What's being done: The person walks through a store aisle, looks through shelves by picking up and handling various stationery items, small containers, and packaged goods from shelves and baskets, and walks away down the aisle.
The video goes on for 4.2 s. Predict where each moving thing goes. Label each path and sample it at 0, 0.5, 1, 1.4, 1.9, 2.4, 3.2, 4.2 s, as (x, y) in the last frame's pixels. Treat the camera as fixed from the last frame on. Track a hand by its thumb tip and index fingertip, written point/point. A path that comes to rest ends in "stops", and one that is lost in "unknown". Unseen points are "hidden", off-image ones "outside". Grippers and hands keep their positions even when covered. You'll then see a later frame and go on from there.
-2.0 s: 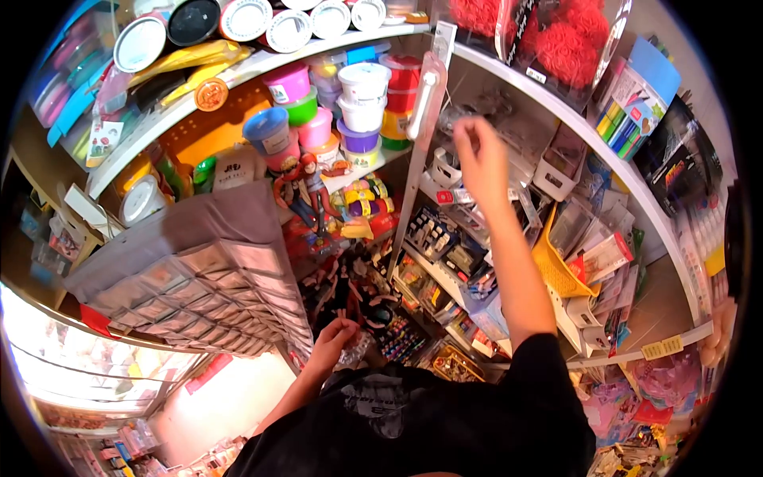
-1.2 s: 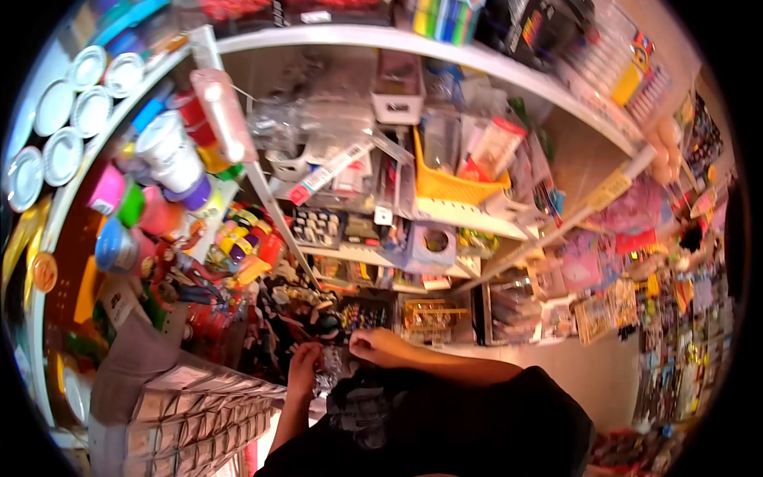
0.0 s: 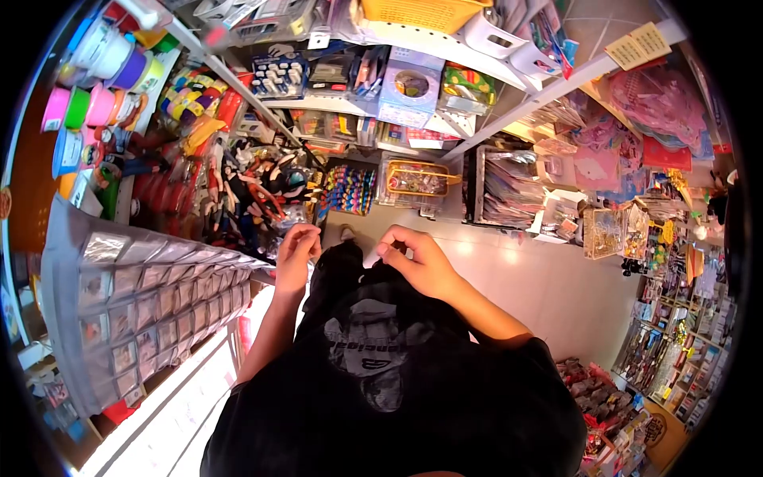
crumpled clear plastic wrapper: (290, 223) (258, 218) (252, 214) hidden hidden hidden hidden hidden
left hand: (312, 233)/(317, 232) (268, 223)/(267, 245) (262, 218)/(268, 232) (266, 209)/(271, 219) (246, 213)/(250, 218) (230, 220)/(233, 221) (258, 178)/(260, 186) (265, 172)/(266, 182)
right hand: (381, 250)/(384, 255) (327, 226)/(333, 250) (319, 213)/(326, 235) (365, 200)/(357, 224) (360, 188)/(351, 215) (295, 190)/(285, 208) (366, 197)/(338, 211) unknown

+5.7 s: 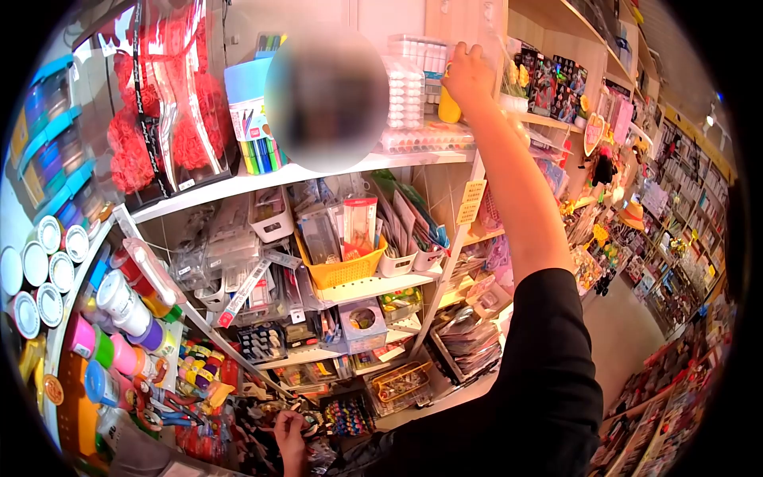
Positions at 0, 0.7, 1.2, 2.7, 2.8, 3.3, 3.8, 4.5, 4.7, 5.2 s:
yellow colored-pencil tube: (451, 100) (449, 95) (446, 114) (451, 94) (451, 94) (451, 93) (432, 91) stops
left hand: (296, 414)/(299, 420) (296, 416)/(297, 421) (294, 416)/(298, 418) (288, 413)/(291, 416) (289, 420)/(293, 417) (292, 425)/(295, 423) (294, 421)/(296, 427) (300, 424)/(302, 427) (303, 424)/(304, 426) (296, 433)/(298, 436)
right hand: (444, 78)/(460, 47) (440, 85)/(461, 46) (432, 87)/(424, 42) (444, 63)/(451, 47) (444, 61)/(451, 46) (442, 59)/(452, 44) (427, 57)/(437, 42) (310, 105)/(325, 93) (265, 169)/(284, 145) (239, 159)/(274, 130)

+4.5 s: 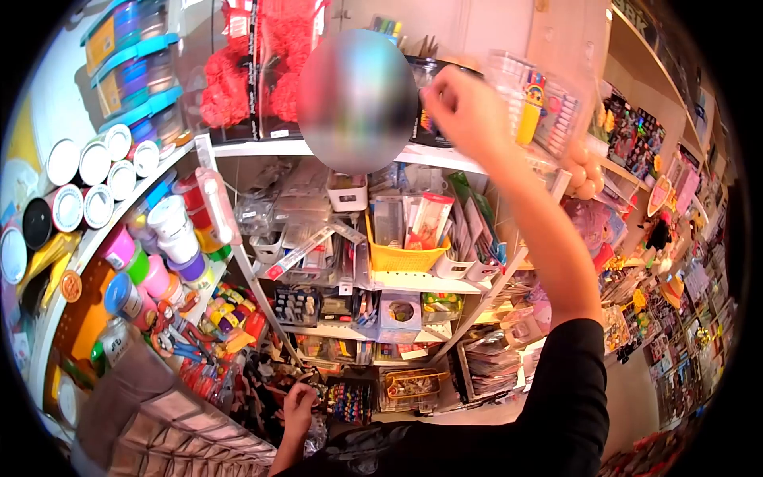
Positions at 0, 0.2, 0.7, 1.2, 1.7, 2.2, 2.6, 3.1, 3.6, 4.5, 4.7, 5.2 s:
marker canister with blue lid: (366, 89) (366, 89) (360, 88) (374, 74) (560, 55) (567, 106) (556, 113) (551, 114) stops
left hand: (313, 392)/(313, 395) (315, 393)/(315, 395) (304, 400)/(305, 402) (302, 401)/(304, 405) (307, 397)/(307, 399) (316, 388)/(316, 392) (311, 392)/(310, 395) (312, 389)/(311, 394) (312, 391)/(311, 395) (296, 403)/(297, 406) (298, 404)/(299, 406) (300, 408)/(301, 411)
right hand: (428, 94)/(443, 88) (367, 139)/(391, 124) (343, 124)/(383, 108) (351, 111)/(406, 96) (538, 69)/(586, 80) (550, 128)/(587, 129) (538, 131)/(573, 132) (532, 133)/(568, 128) (432, 76)/(452, 61) (373, 64)/(373, 65) (373, 71)/(376, 64) (373, 77)/(378, 60)

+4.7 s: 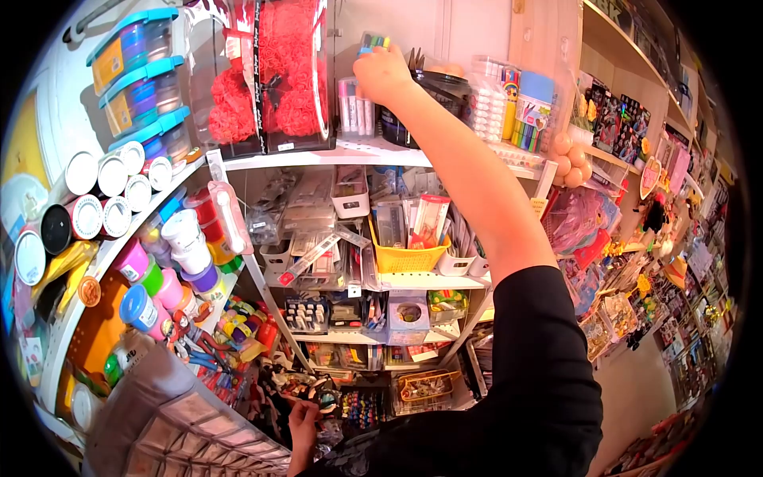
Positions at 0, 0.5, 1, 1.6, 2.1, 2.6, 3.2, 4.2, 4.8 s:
crumpled clear plastic wrapper: (329, 434) (329, 437) (331, 439) (328, 442) hidden hidden (331, 392) hidden hidden
left hand: (314, 405)/(315, 407) (316, 409)/(317, 412) (318, 411)/(319, 415) (323, 416)/(324, 418) (329, 406)/(329, 408) (340, 400)/(341, 403) (282, 281)/(275, 288) (190, 158)/(184, 147) (200, 156)/(187, 147)
right hand: (366, 85)/(368, 78) (367, 90)/(370, 75) (372, 81)/(369, 79) (376, 62)/(380, 58) (371, 365)/(371, 359) (385, 394)/(385, 394) (382, 381)/(383, 380) (418, 363)/(419, 362) (417, 364)/(419, 361)

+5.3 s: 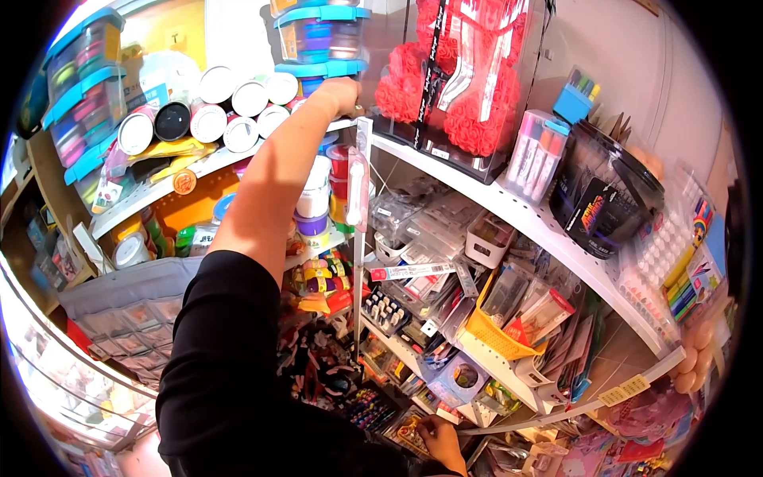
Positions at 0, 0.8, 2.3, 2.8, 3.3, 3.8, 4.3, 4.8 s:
orange food-tray magnet: hidden hidden hidden hidden hidden (356, 88) (338, 60) (406, 218)
left hand: (358, 115)/(351, 101) (358, 108)/(348, 104) (346, 111)/(349, 100) (353, 115)/(350, 106) (357, 115)/(353, 102) (360, 95)/(355, 86) (348, 68)/(341, 53) (404, 248)/(392, 199)
right hand: (419, 427)/(423, 424) (416, 425)/(420, 423) (397, 428)/(402, 426) (406, 438)/(411, 435) (405, 440)/(410, 439) (405, 439)/(409, 436) (397, 428)/(399, 426) (419, 285)/(430, 269)

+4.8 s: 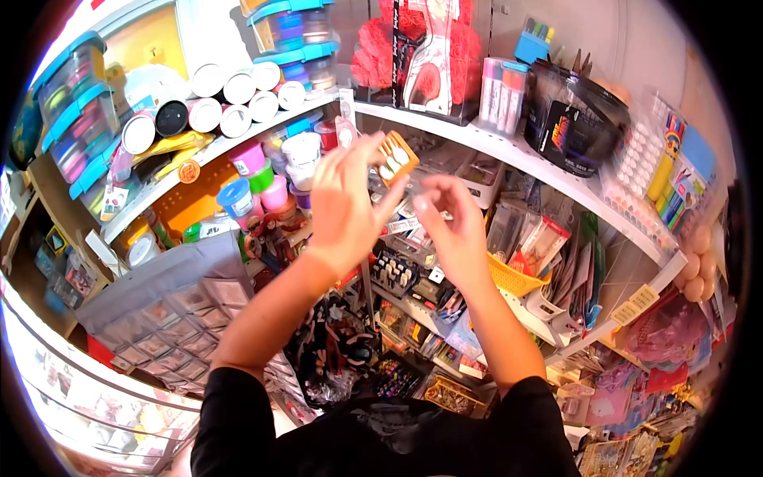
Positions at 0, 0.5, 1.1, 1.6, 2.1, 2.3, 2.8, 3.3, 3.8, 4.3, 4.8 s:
orange food-tray magnet: (395, 159) (428, 184) (445, 175) (435, 136) stops
left hand: (396, 179)/(378, 134) (428, 210)/(416, 172) (453, 195)/(432, 159) (452, 146)/(427, 131) (452, 140)/(428, 128) (448, 140)/(416, 120) (342, 83)/(341, 82) (325, 95)/(311, 88) (322, 98)/(310, 90) (323, 91)/(311, 75) (316, 82)/(308, 68)
right hand: (415, 208)/(423, 196) (430, 195)/(441, 188) (447, 188)/(462, 177) (493, 187)/(512, 155) (491, 189)/(510, 152) (490, 196)/(508, 161) (441, 353)/(443, 349) (450, 383)/(454, 379) (454, 385)/(459, 383) (446, 383)/(451, 380) (446, 379)/(451, 374)

